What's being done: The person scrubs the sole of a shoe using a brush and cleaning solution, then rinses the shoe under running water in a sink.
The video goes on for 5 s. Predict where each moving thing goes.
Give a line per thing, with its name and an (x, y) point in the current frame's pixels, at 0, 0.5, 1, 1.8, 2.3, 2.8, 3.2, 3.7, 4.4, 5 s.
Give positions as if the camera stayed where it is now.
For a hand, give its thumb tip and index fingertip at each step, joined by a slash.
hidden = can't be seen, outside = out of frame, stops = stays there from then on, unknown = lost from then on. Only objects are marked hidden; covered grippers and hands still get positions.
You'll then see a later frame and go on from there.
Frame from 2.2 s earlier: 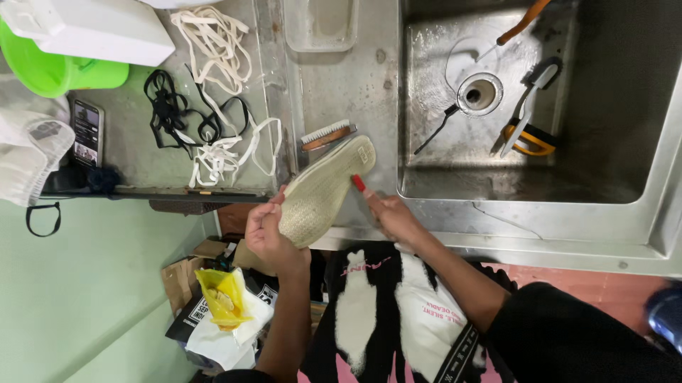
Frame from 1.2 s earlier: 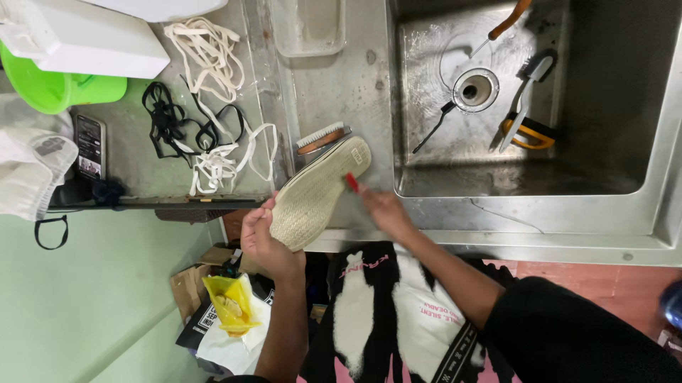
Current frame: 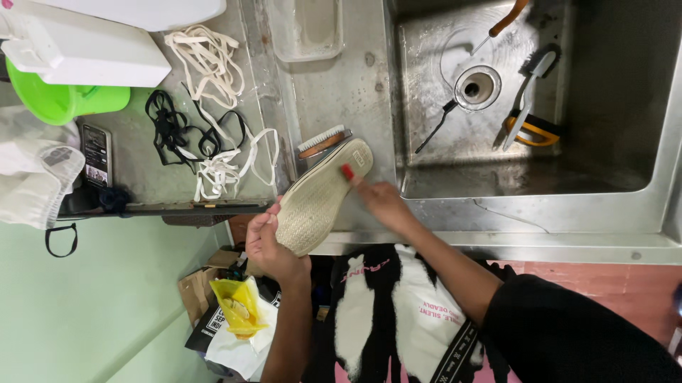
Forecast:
sneaker with cream sole: (320, 197) (314, 191) (315, 190) (313, 190) (317, 188) (320, 186) (322, 183) (320, 182) (322, 180) (329, 177)
red toothbrush: (356, 182) (367, 185) (390, 179) (370, 156) (379, 169) (374, 156) (378, 170) (375, 153) (373, 153) (380, 145)
left hand: (273, 220)/(270, 221) (260, 198)/(251, 197) (304, 190)/(295, 180) (293, 190)/(287, 179) (294, 192)/(288, 180) (298, 192)/(290, 178) (297, 189)/(289, 175) (297, 187)/(289, 173) (292, 187)/(280, 172) (302, 185)/(290, 170)
right hand: (358, 178)/(370, 205) (370, 189)/(369, 180) (403, 196)/(387, 174) (387, 175)/(368, 150) (398, 195)/(381, 167) (390, 184)/(374, 153) (396, 197)/(380, 169) (389, 176)/(375, 145) (389, 180)/(372, 154) (395, 161)/(379, 134)

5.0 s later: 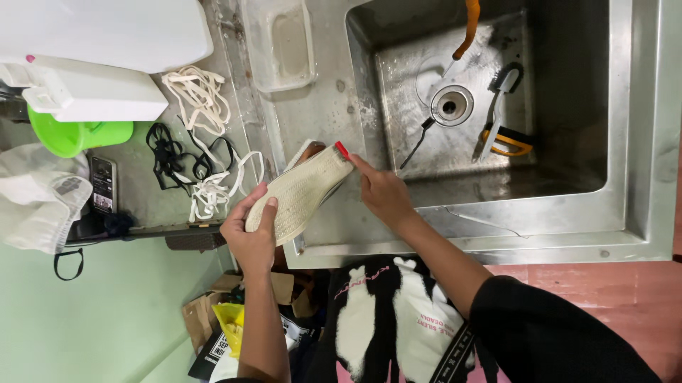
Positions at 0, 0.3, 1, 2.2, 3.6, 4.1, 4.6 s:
sneaker with cream sole: (299, 191) (300, 192) (303, 161) (312, 156) hidden hidden (307, 172)
red toothbrush: (353, 162) (357, 164) (432, 119) (453, 86) (308, 72) (350, 116) (382, 151)
left hand: (275, 200)/(263, 187) (277, 196)/(266, 184) (266, 147)/(254, 116) (282, 155)/(290, 153) unknown
right hand: (368, 176)/(352, 152) (372, 178)/(356, 154) (433, 132)/(433, 115) (451, 102)/(452, 79) (317, 87)/(308, 61) unknown

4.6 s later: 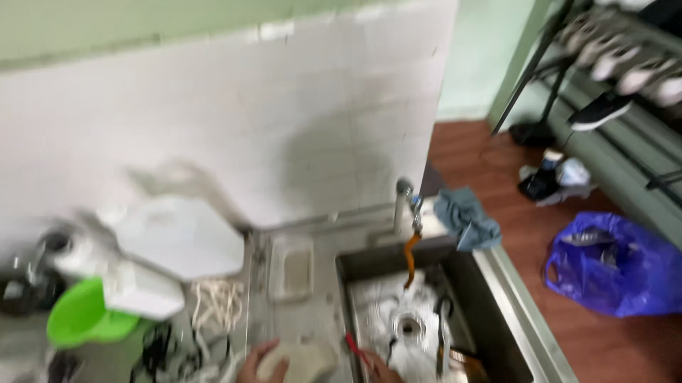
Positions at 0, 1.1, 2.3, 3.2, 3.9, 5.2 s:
sneaker with cream sole: (303, 361) (292, 370) (300, 359) (299, 356) stops
red toothbrush: (360, 354) (339, 370) (340, 347) (343, 353) (343, 351) (341, 361)
left hand: (284, 358)/(276, 341) (281, 375)/(272, 357) (282, 361)/(275, 342) (277, 360)/(269, 342) (280, 357)/(272, 339) (279, 356)/(275, 339)
right hand: (365, 365)/(363, 348) outside/(334, 362) (353, 366)/(340, 340) (356, 372)/(341, 348) (357, 371)/(342, 347) (356, 379)/(338, 354)

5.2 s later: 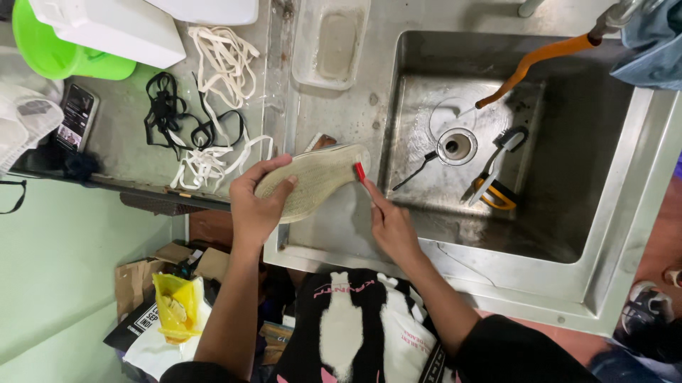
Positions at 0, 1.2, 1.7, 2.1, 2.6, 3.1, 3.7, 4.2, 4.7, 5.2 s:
red toothbrush: (368, 188) (363, 181) (356, 174) (359, 173) (363, 193) (367, 161) (370, 163) (370, 177) stops
left hand: (292, 178)/(289, 156) (299, 173)/(297, 153) (299, 172)/(294, 153) (305, 177)/(303, 157) (308, 173)/(306, 154) (317, 168)/(317, 148) (311, 172)/(310, 150) (298, 183)/(295, 163) (304, 186)/(300, 166) (304, 174)/(301, 156)
right hand: (378, 211)/(365, 181) (371, 203)/(358, 172) (366, 192)/(352, 164) (366, 196)/(354, 162) (376, 220)/(366, 187) (375, 189)/(367, 150) (381, 192)/(374, 154) (379, 192)/(369, 163) (380, 189)/(371, 168) (383, 200)/(372, 173)

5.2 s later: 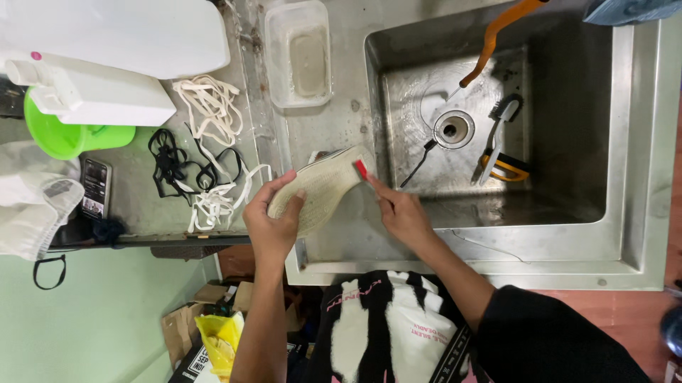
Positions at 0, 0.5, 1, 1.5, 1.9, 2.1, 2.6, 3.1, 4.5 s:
red toothbrush: (371, 183) (366, 166) (373, 178) (372, 159) (375, 159) (376, 183) (402, 175) (380, 184) (388, 176)
left hand: (300, 192)/(294, 176) (312, 194)/(306, 177) (303, 189)/(296, 170) (308, 181)/(302, 163) (304, 180)/(297, 160) (302, 186)/(294, 166) (301, 194)/(291, 172) (299, 194)/(287, 173) (305, 202)/(294, 183)
right hand: (386, 199)/(369, 176) (381, 185)/(366, 157) (388, 203)/(370, 169) (385, 186)/(370, 150) (386, 174)/(373, 145) (389, 208)/(374, 177) (415, 174)/(404, 179) (357, 188)/(376, 194) (372, 180)/(373, 182)

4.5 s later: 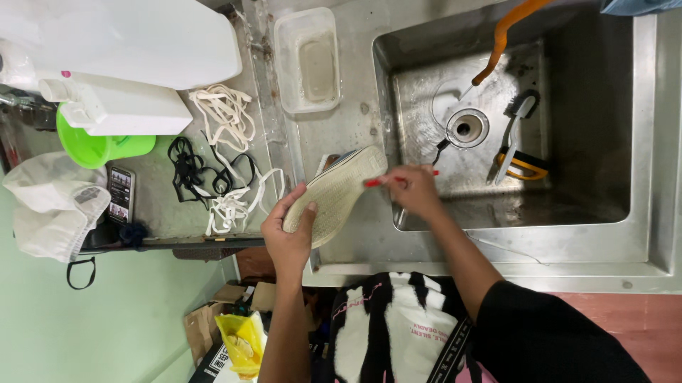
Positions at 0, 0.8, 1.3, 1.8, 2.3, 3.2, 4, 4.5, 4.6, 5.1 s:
red toothbrush: (399, 178) (395, 174) (396, 171) (373, 205) (415, 171) (392, 194) (393, 185) (384, 194) (409, 174) (391, 186)
left hand: (314, 206)/(304, 187) (319, 204)/(308, 186) (320, 205)/(309, 188) (321, 206)/(310, 189) (323, 209)/(312, 191) (327, 208)/(317, 191) (318, 199)/(304, 178) stops
right hand: (382, 181)/(384, 183) (372, 176)/(381, 184) (377, 172)/(385, 178) (345, 211)/(358, 216) (398, 168)/(405, 178) (367, 197)/(376, 206) (367, 194)/(376, 198) (359, 201)/(367, 206) (390, 175)/(396, 183) (367, 187)/(373, 197)

